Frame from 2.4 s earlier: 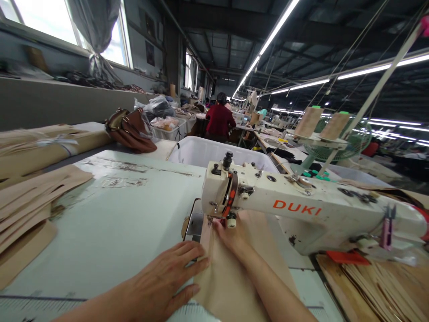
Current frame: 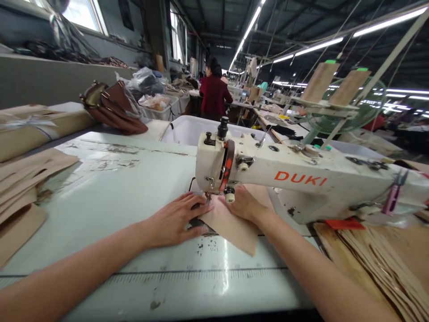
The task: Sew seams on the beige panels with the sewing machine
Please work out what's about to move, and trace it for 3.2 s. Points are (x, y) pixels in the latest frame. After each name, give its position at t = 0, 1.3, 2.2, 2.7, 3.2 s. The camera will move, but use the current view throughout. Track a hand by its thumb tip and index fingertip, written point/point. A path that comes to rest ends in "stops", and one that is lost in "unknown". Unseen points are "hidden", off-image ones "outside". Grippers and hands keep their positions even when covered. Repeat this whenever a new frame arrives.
beige panel with zipper: (236, 215) (250, 234) (247, 237) (237, 241) (211, 292)
right hand: (225, 201)/(227, 203) (211, 223)/(208, 205) (216, 219)/(210, 204) (233, 214)/(228, 202) (256, 245)/(252, 251)

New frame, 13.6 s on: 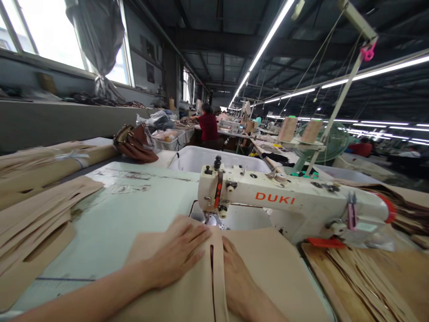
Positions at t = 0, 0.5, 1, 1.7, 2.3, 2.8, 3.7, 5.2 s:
beige panel with zipper: (268, 273) (265, 278) (260, 281) (262, 272) (256, 250) (254, 244) (257, 252) (261, 276)
beige panel with slot: (171, 273) (163, 271) (157, 280) (159, 271) (166, 246) (167, 244) (164, 249) (170, 258)
left hand: (202, 251)/(213, 234) (196, 250)/(200, 231) (193, 260)/(204, 241) (196, 266)/(206, 243) (201, 255)/(210, 230) (201, 252)/(210, 227) (200, 250)/(210, 227) (183, 276)/(175, 292)
right hand: (209, 265)/(199, 256) (211, 265)/(200, 249) (209, 266)/(199, 249) (223, 242)/(214, 235) (217, 241)/(206, 228) (217, 238)/(207, 225) (217, 236)/(207, 225) (202, 279)/(193, 279)

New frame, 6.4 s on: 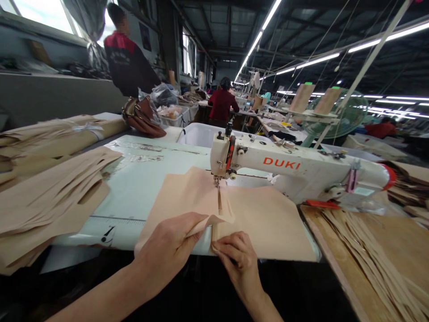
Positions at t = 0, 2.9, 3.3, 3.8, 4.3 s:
beige panel with zipper: (261, 222) (256, 198) (258, 201) (257, 196) (252, 190)
beige panel with slot: (181, 207) (186, 194) (184, 191) (186, 187) (189, 182)
left hand: (204, 226)/(213, 227) (205, 219)/(217, 215) (212, 227)/(223, 208) (213, 225)/(223, 202) (210, 221)/(218, 193)
right hand: (219, 249)/(212, 245) (225, 191)/(218, 188) (222, 186)/(220, 185) (226, 191)/(218, 188) (227, 191)/(217, 187)

